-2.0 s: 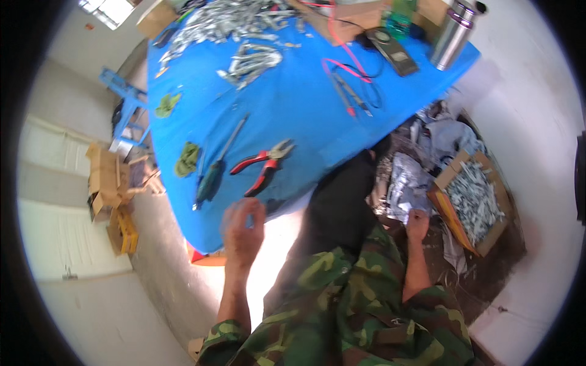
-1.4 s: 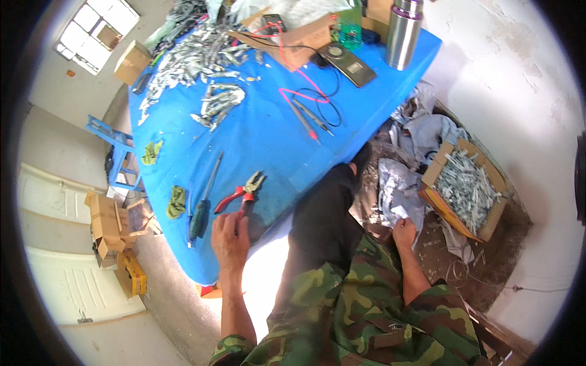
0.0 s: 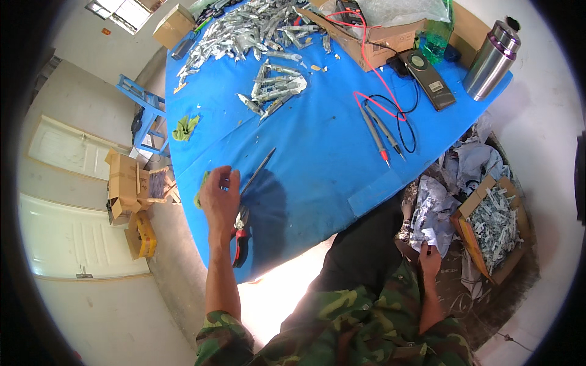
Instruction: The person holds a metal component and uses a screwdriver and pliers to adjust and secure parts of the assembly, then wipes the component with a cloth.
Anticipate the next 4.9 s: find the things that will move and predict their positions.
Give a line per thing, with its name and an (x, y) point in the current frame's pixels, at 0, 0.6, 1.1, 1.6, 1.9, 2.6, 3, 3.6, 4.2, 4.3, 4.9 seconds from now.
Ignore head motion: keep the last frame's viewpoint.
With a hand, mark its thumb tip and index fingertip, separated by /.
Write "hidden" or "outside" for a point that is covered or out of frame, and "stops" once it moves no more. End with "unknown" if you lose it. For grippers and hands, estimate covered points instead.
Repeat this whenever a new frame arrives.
silver metal component: (250, 104) (249, 104) (244, 128) (313, 206) (321, 206) (323, 205) (317, 210) (326, 212) (331, 223) (327, 219) (320, 209)
green cloth: (201, 192) (201, 192) (201, 192) (201, 192) (201, 192) (201, 192) (201, 192) (214, 176) (319, 197) (308, 185) (328, 210)
left hand: (235, 173)/(228, 171) (252, 106)/(245, 111) (245, 138)/(243, 132) (314, 210)/(307, 199) (322, 207)/(315, 201) (321, 205)/(320, 204) (211, 203)/(205, 199) (214, 186)/(210, 180) (315, 206)/(307, 204) (305, 192)/(296, 193) (325, 221)/(315, 217)
right hand: (424, 242)/(426, 251) (423, 247)/(425, 254) (422, 242)/(424, 248) (423, 225)/(420, 222) (349, 230)/(348, 223) (335, 217)/(341, 209) (328, 228)/(333, 218) (333, 228)/(339, 222) (331, 231)/(335, 226) stops

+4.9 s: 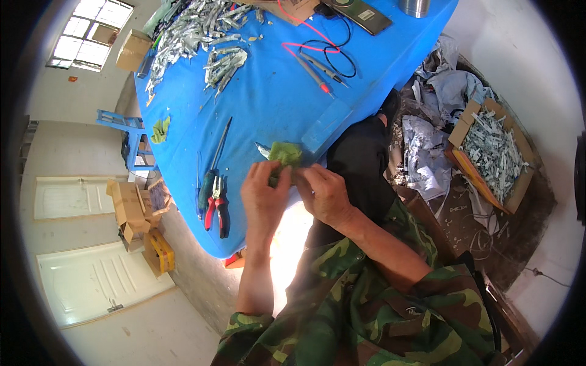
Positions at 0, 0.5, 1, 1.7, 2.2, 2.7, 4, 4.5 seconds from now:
silver metal component: (266, 151) (278, 163) (262, 150) (290, 164) (283, 160) (266, 147) (293, 162) (273, 145)
green cloth: (284, 156) (264, 138) (279, 155) (275, 155) (265, 136) (285, 160) (275, 140) (290, 155)
left hand: (286, 167)/(276, 166) (259, 143)/(254, 145) (280, 165)/(273, 165) (272, 165)/(264, 167) (263, 143)/(258, 144) (287, 172)/(279, 171) (277, 149)/(270, 150) (287, 164)/(278, 162)

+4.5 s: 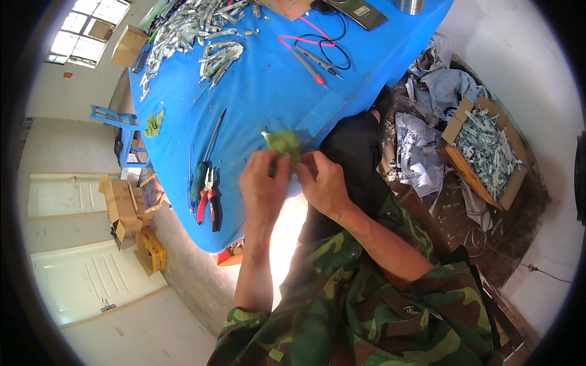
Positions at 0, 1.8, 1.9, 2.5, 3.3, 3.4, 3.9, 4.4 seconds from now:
silver metal component: (267, 136) (265, 144) (265, 145) (277, 157) (277, 157) (274, 156) (259, 147) (274, 160)
green cloth: (284, 145) (283, 148) (283, 149) (254, 139) (262, 136) (255, 135) (278, 154) (255, 143)
left hand: (281, 155)/(272, 153) (289, 165)/(280, 163) (289, 164)/(280, 162) (253, 144)/(248, 145) (258, 140)/(251, 140) (254, 139)/(247, 141) (278, 163)/(269, 161) (254, 148)/(249, 149)

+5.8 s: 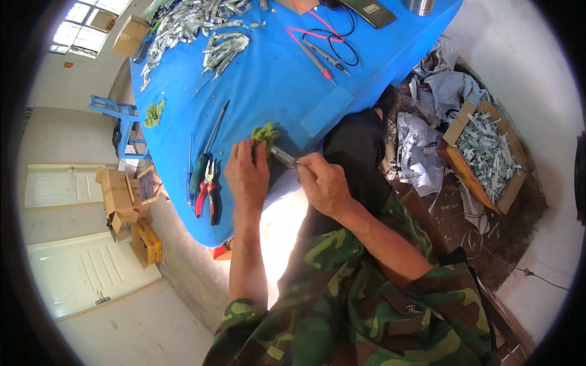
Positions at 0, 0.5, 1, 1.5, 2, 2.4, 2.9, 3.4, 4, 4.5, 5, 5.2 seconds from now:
silver metal component: (282, 156) (278, 155) (281, 154) (282, 162) (285, 166) (286, 166) (289, 161) (307, 163) (297, 154) (295, 155) stops
green cloth: (265, 136) (182, 161) (174, 164) stops
long green-handled screwdriver: (206, 152) (206, 152) (206, 152) (200, 152) (247, 161) (261, 160) (266, 158) (282, 174) (250, 214) (243, 214) (236, 208) (236, 208)
left hand: (262, 144)/(256, 144) (181, 162)/(179, 162) (190, 175)/(182, 170) (197, 170)/(190, 163) (245, 181)/(243, 180) (265, 182)/(250, 170) (270, 180)/(255, 169) (287, 195)/(277, 188) (248, 238)/(236, 221) (239, 238)/(231, 221) (230, 234)/(223, 217) (236, 232)/(223, 213)
right hand: (298, 168)/(302, 164) (303, 165)/(302, 158) (304, 166)/(304, 158) (304, 166)/(306, 155) (306, 167)/(307, 157) (304, 167)/(305, 156) (306, 161)/(311, 147) (297, 175)/(293, 174) (303, 160)/(294, 175) (299, 165)/(299, 175) stops

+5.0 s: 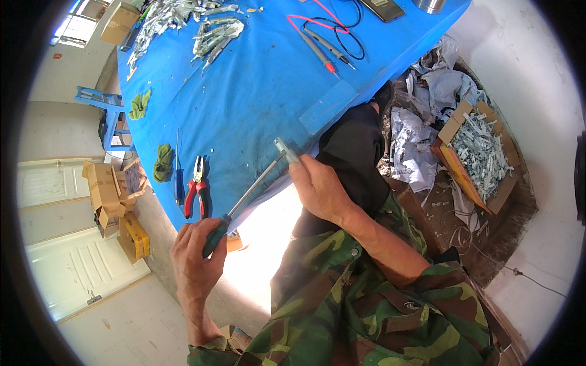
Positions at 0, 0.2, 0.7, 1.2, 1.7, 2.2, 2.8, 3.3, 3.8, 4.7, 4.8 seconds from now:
long green-handled screwdriver: (230, 214) (229, 214) (230, 212) (232, 214) (229, 214) (229, 218) (229, 218) (228, 221) (233, 225) stops
left hand: (223, 238)/(214, 222) (228, 236)/(214, 217) (230, 228)/(219, 213) (232, 228)/(223, 219) (222, 234)/(216, 216) (223, 236)/(216, 220) (227, 235)/(219, 218) (222, 243)/(212, 221) (226, 249)/(219, 227) stops
right hand: (292, 165)/(300, 174) (291, 164)/(299, 175) (292, 163)/(298, 179) (289, 162)/(300, 180) (289, 163)/(299, 180) (288, 164)/(299, 179) (286, 169)/(297, 178) stops

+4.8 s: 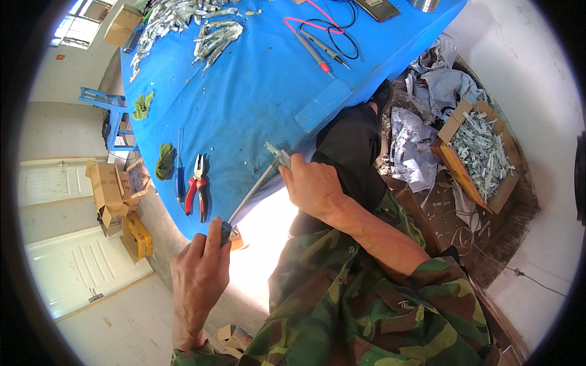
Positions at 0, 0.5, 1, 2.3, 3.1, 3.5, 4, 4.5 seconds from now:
left hand: (223, 246)/(216, 220) (219, 242)/(214, 220) (221, 239)/(213, 219) (219, 236)/(213, 219) (226, 237)/(218, 224) (228, 238)/(222, 227) (233, 241)/(222, 228) (234, 241)/(223, 227)

